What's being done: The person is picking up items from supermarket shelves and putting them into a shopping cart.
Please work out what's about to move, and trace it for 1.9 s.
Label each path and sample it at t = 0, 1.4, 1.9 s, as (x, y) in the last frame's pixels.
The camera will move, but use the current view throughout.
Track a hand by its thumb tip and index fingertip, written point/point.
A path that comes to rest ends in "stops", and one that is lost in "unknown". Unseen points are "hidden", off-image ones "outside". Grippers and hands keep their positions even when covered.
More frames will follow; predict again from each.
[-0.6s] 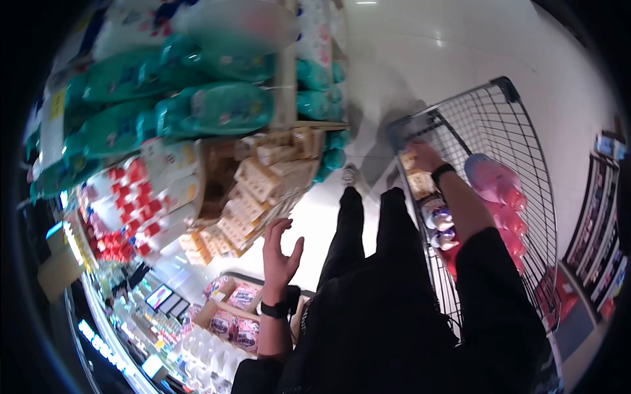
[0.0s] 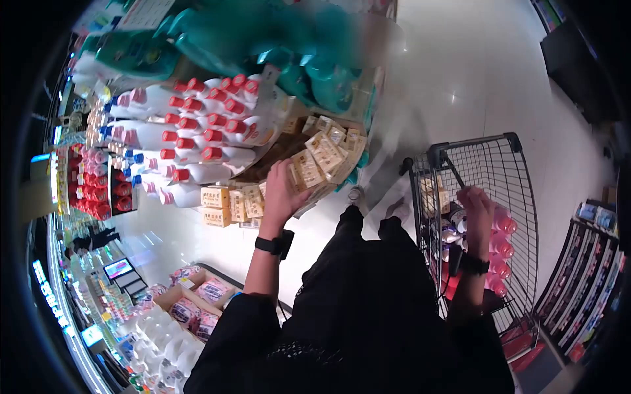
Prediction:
yellow wrapped laundry soap bar: (302, 171) (402, 243) (398, 220)
left hand: (312, 190)/(295, 160) (387, 278)/(389, 177) (393, 247)/(368, 164)
right hand: (472, 196)/(465, 197) (424, 239)/(397, 206) (434, 213)/(411, 196)

